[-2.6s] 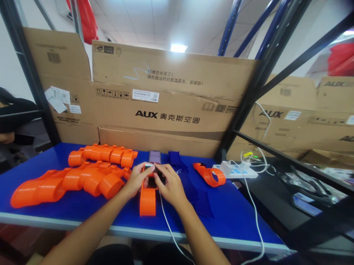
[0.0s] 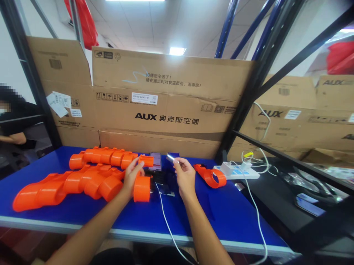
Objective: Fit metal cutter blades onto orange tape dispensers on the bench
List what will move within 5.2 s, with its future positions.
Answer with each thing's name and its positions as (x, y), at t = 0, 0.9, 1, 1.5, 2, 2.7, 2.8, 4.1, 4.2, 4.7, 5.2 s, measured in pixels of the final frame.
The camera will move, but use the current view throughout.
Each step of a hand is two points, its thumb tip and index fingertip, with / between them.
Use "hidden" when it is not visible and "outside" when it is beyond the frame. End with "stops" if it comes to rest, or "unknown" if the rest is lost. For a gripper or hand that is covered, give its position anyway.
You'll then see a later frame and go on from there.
orange tape dispenser: (142, 184) (132, 160) (132, 160) (138, 162) (135, 160) stops
orange tape dispenser: (212, 177) (212, 177) (212, 177) (212, 177) (212, 177) (212, 177) (212, 177) (176, 165) (162, 172) (152, 180) (151, 184)
metal cutter blade: (171, 158) (162, 174) (162, 174) hidden hidden hidden hidden hidden hidden hidden hidden
left hand: (143, 163)/(143, 157) (139, 149)/(140, 145) (140, 150)/(140, 146) (145, 153)/(145, 147) (156, 139)/(156, 137) (157, 189)/(158, 190) (158, 191)/(157, 193) (153, 167)/(156, 160) (148, 162)/(153, 159) (145, 160)/(148, 160) (151, 163)/(152, 162)
right hand: (175, 160)/(174, 159) (162, 175)/(161, 177) (161, 175)/(160, 178) (147, 191)/(147, 192) (149, 187)/(148, 189) (175, 175)/(173, 178) (184, 171)/(182, 174) (178, 166)/(178, 156) (163, 176)/(163, 164) (159, 162)/(158, 163) (159, 168)/(158, 172)

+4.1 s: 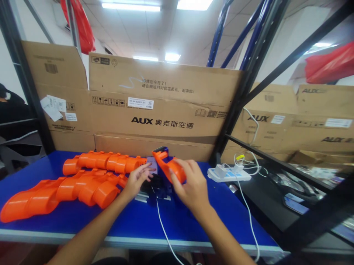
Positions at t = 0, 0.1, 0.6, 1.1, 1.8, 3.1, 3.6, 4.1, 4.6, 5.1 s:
orange tape dispenser: (171, 169) (158, 176) (148, 185) (147, 189) (147, 190) hidden (138, 182) (129, 181) (137, 190) (137, 192)
blue plastic film piece: hidden hidden hidden hidden hidden hidden hidden (150, 170) (170, 173) (200, 193)
left hand: (149, 171)/(152, 164) (144, 166)/(149, 163) (142, 164)/(145, 164) (147, 167)/(149, 166) (148, 168)/(150, 164) unknown
right hand: (173, 170)/(173, 160) (159, 180)/(159, 168) (155, 166)/(154, 166) (155, 172)/(154, 176) (156, 174)/(156, 179) (153, 170)/(153, 175) (152, 173)/(152, 178) (155, 170)/(157, 175) (176, 175)/(175, 171) (207, 192)/(206, 183)

